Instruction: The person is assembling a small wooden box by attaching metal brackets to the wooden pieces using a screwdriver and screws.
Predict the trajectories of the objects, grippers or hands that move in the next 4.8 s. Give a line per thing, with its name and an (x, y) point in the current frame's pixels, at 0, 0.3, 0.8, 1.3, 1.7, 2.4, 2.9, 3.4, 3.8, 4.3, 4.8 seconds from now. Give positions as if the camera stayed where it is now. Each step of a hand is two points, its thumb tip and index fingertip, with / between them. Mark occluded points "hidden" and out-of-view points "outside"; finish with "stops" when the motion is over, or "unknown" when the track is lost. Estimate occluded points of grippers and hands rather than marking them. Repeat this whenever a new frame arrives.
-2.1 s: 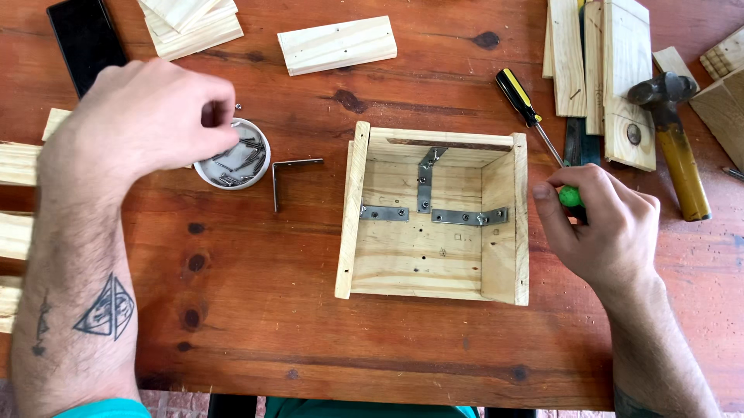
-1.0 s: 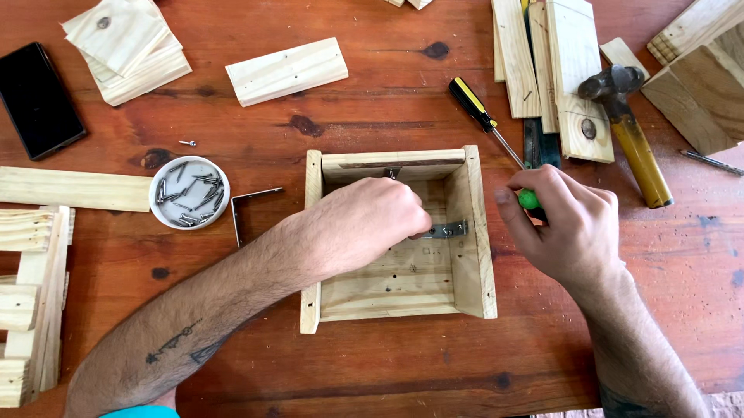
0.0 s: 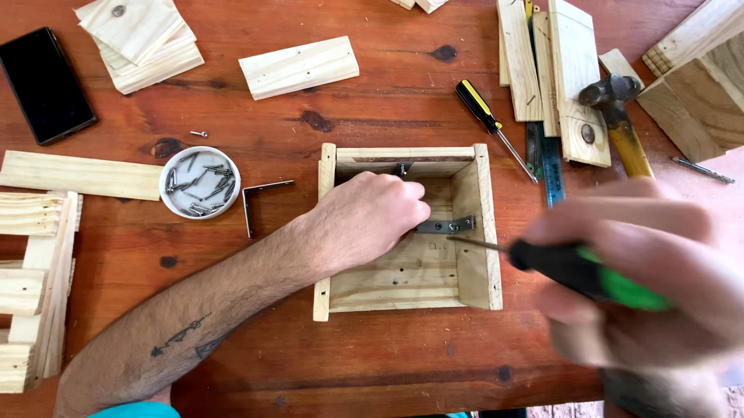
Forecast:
green and black screwdriver: (564, 265) (499, 223) (494, 220) (484, 229) (487, 220) (512, 212) (489, 231) (495, 217) (499, 231) (494, 250) (500, 244)
right hand: (530, 272)/(563, 209) (484, 244)/(514, 188) (496, 241)/(504, 181) (522, 249)/(496, 191) (519, 248)/(530, 220) (519, 232)/(566, 200) (536, 258)/(555, 239) (538, 239)/(551, 203) (541, 260)/(554, 224) (508, 274)/(551, 258) (531, 278)/(565, 253)

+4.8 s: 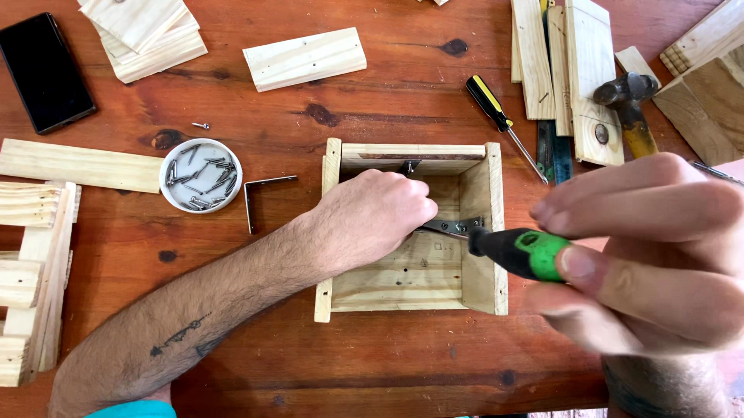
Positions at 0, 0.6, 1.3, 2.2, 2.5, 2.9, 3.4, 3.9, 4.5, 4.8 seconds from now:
green and black screwdriver: (514, 251) (502, 266) (497, 248) (498, 262) (494, 259) (488, 258) (498, 254) (505, 247) (499, 230) (510, 216)
right hand: (546, 288)/(585, 263) (519, 300)/(570, 289) (531, 276)/(560, 263) (491, 295)/(551, 281) (494, 289)/(546, 278) (492, 279)/(540, 285) (483, 287)/(553, 278) (492, 277)/(559, 261) (532, 254)/(560, 233) (535, 241)/(575, 216)

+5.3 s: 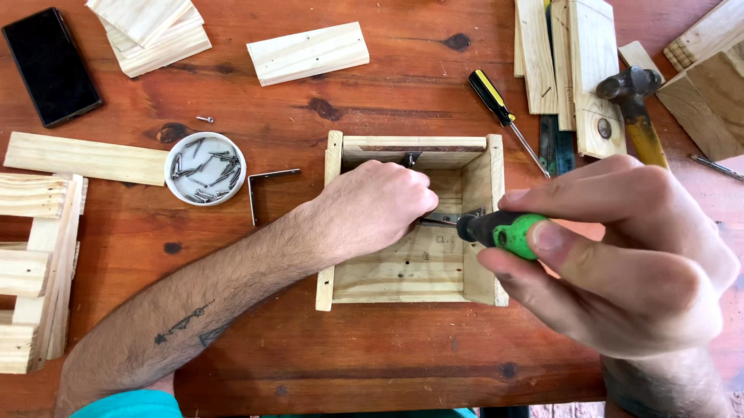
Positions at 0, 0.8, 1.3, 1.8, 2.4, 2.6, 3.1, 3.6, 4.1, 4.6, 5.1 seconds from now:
green and black screwdriver: (500, 230) (502, 218) (642, 216) (711, 215) (707, 283) (701, 284) (700, 284) (704, 277) (499, 208) (499, 209) (497, 215)
left hand: (401, 203)/(401, 215) (398, 203)/(398, 214) (394, 200)/(398, 214) (395, 202)/(399, 215) (400, 207)/(401, 216) (400, 206)/(401, 215) (402, 207)/(403, 215) (412, 211)/(410, 215) (376, 286)/(360, 274) (361, 252)/(350, 263) (357, 245)/(341, 257)
right hand: (493, 254)/(550, 237) (495, 247)/(556, 211) (699, 220)/(641, 183) (701, 262)/(726, 210) (461, 251)/(474, 193) (475, 241)/(497, 206) (481, 242)/(487, 206) (481, 242)/(486, 203) (472, 236)/(474, 194) (476, 242)/(477, 200) (478, 251)/(482, 210)

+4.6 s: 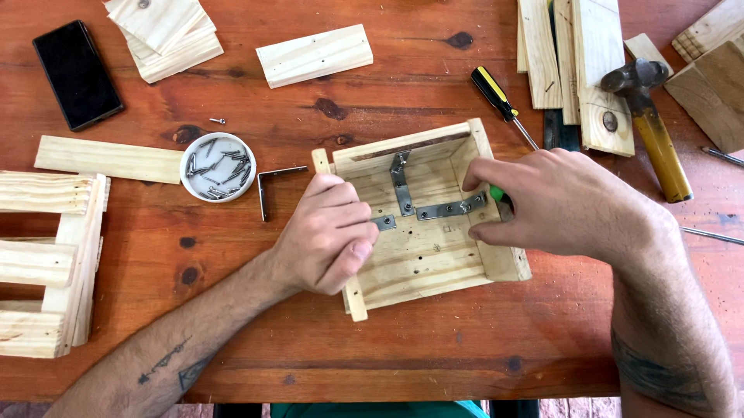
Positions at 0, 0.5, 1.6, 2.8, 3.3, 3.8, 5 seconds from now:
open wooden box with metal brackets: (418, 217) (420, 216) (411, 222) (411, 222) (411, 222) (413, 204) (420, 126)
green and black screwdriver: (502, 199) (500, 205) (588, 245) (597, 257) (616, 274) (604, 269) (609, 248)
small wooden plank with drilled holes: (314, 56) (314, 56) (319, 55) (385, 374) (423, 359) (422, 330) (391, 255)
left hand: (363, 238)/(354, 251) (360, 231)/(345, 245) (316, 63)/(319, 36) (361, 380)/(379, 333) (419, 394)/(427, 325) (425, 367)/(427, 294) (327, 176)/(317, 135)
right hand: (479, 232)/(480, 191) (481, 241)/(485, 201) (523, 248)/(525, 198) (538, 267)/(525, 216) (532, 261)/(537, 212) (532, 258)/(528, 213) (529, 233)/(538, 190)

